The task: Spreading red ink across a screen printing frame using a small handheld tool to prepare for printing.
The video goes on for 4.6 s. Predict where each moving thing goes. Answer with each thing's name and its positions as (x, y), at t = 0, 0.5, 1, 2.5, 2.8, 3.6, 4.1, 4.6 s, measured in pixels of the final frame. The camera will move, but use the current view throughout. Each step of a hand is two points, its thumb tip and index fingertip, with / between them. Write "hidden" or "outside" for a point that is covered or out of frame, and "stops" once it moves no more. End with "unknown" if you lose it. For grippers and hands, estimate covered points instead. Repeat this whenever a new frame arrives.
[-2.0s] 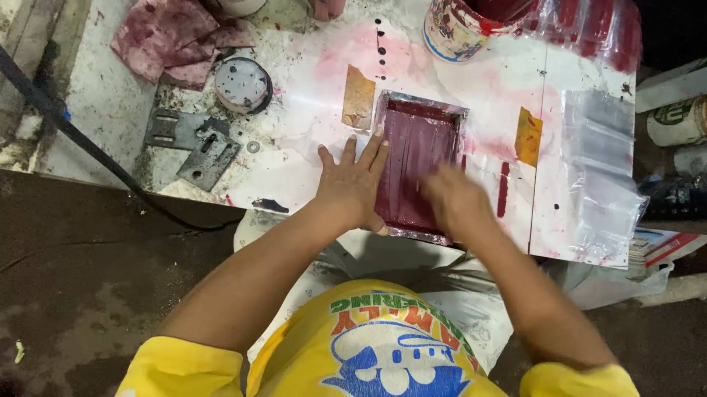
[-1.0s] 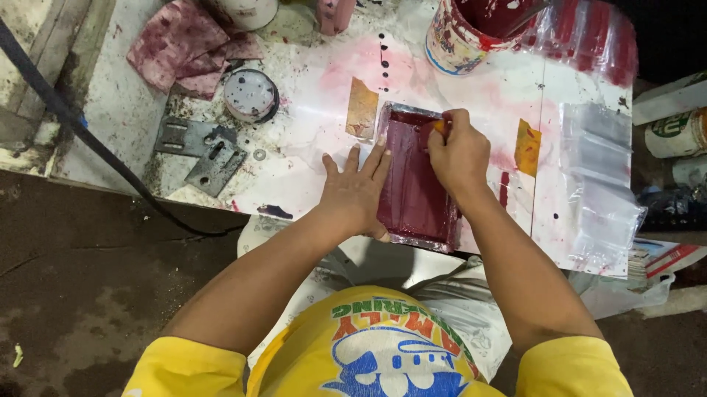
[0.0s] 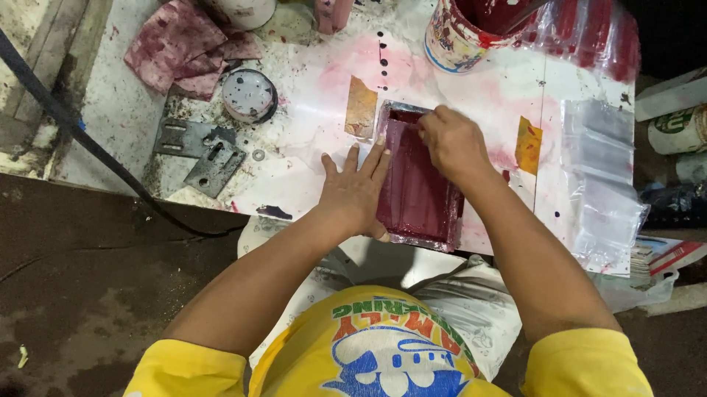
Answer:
small orange squeegee: (422, 128) (415, 223) (438, 125) hidden (422, 217) (432, 140) (430, 125) (424, 163)
right hand: (419, 126)/(427, 131) (415, 226)/(429, 227) (444, 122)/(451, 107) (426, 218)/(433, 226) (424, 216)/(427, 209) (431, 144)/(440, 136) (438, 127)/(441, 117) (424, 156)/(433, 164)

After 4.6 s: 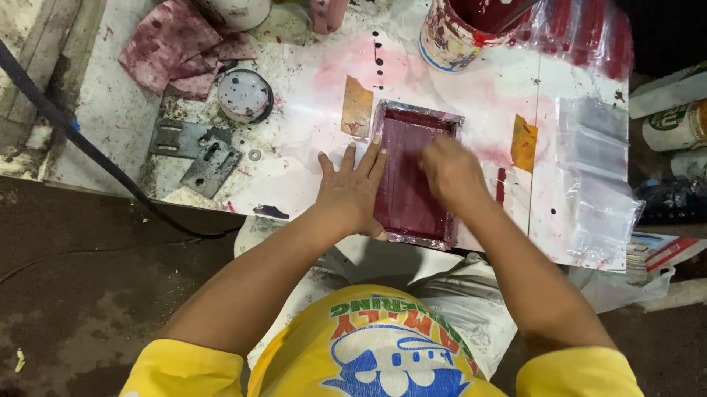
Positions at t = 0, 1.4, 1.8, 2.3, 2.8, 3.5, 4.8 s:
small orange squeegee: (421, 161) (418, 127) (398, 134) (412, 178) (415, 119) (436, 167) (429, 148)
left hand: (381, 239)/(383, 156) (380, 240)/(384, 154) (382, 239)/(384, 148) (382, 240)/(384, 150) (382, 239)/(384, 150) (382, 239)/(385, 151) (403, 198)/(382, 158)
right hand: (421, 154)/(430, 162) (426, 133)/(425, 119) (397, 133)/(402, 134) (418, 186)/(421, 180) (418, 121)/(419, 118) (438, 162)/(439, 150) (430, 156)/(436, 143)

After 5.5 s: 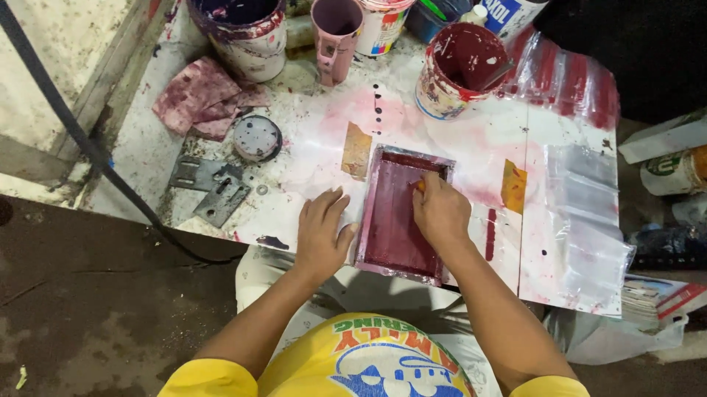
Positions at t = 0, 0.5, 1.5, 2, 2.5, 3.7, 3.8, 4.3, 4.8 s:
small orange squeegee: (418, 187) (420, 188) (423, 188) (426, 169) (417, 176) (409, 187) (405, 214) (421, 205) (399, 204)
left hand: (353, 224)/(347, 198) (373, 224)/(367, 200) stops
right hand: (418, 194)/(425, 185) (419, 197)/(427, 185) (421, 195)/(428, 183) (428, 174)/(436, 164) (419, 177)/(422, 175) (409, 190)/(412, 187) (405, 220)/(407, 215) (423, 209)/(428, 204) (398, 205)/(400, 202)

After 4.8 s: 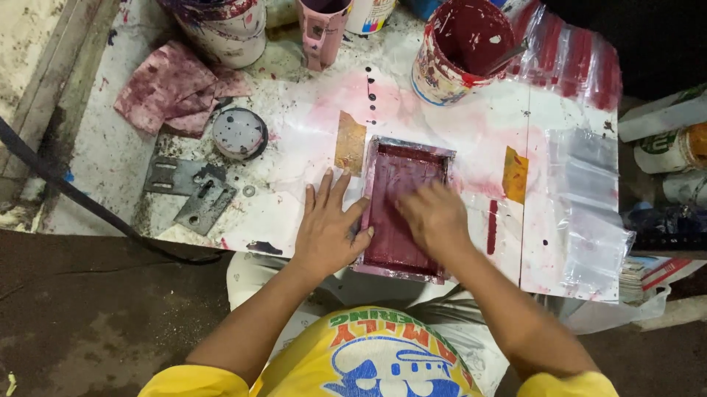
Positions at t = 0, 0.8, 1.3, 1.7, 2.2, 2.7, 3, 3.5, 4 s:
small orange squeegee: (398, 203) (409, 160) (405, 265) (430, 181) (421, 167) (398, 155) (389, 179) (403, 244) (424, 165)
right hand: (397, 204)/(399, 201) (411, 160)/(413, 157) (409, 267)/(405, 263) (427, 182)/(435, 171) (418, 171)/(427, 163) (399, 151)/(405, 156) (393, 179)/(403, 185) (401, 247)/(404, 247) (425, 170)/(435, 159)

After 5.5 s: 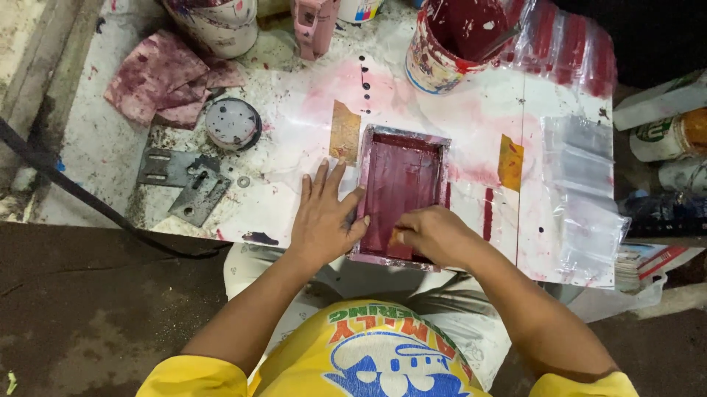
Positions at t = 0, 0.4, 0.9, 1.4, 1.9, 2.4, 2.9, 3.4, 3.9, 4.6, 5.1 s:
small orange squeegee: (398, 240) (427, 149) (416, 155) (417, 149) (404, 176) (404, 249) (420, 158) (416, 155) (404, 157) (417, 205) (412, 161)
right hand: (397, 237)/(405, 237) (430, 150)/(436, 136) (415, 157)/(425, 148) (419, 146)/(420, 142) (406, 177)/(414, 179) (405, 250)/(403, 248) (420, 159)/(430, 149) (413, 157)/(421, 148) (407, 159)/(410, 158) (417, 204)/(421, 201) (408, 163)/(413, 158)

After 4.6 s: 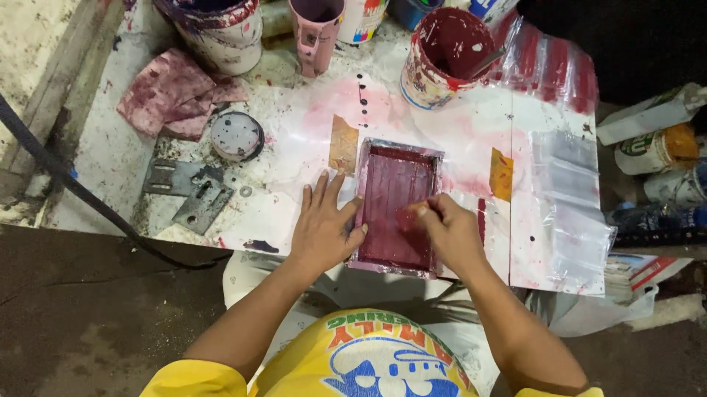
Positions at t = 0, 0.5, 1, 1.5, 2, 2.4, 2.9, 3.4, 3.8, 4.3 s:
small orange squeegee: (413, 213) (408, 172) (425, 162) (414, 204) (411, 255) (419, 170) (413, 166) (407, 159) (401, 247) (416, 226)
right hand: (414, 212)/(417, 210) (404, 174)/(409, 169) (427, 160)/(429, 159) (416, 206)/(423, 208) (410, 256)/(413, 252) (421, 171)/(426, 162) (412, 168)/(418, 160) (408, 158)/(410, 157) (400, 251)/(407, 256) (414, 228)/(417, 214)

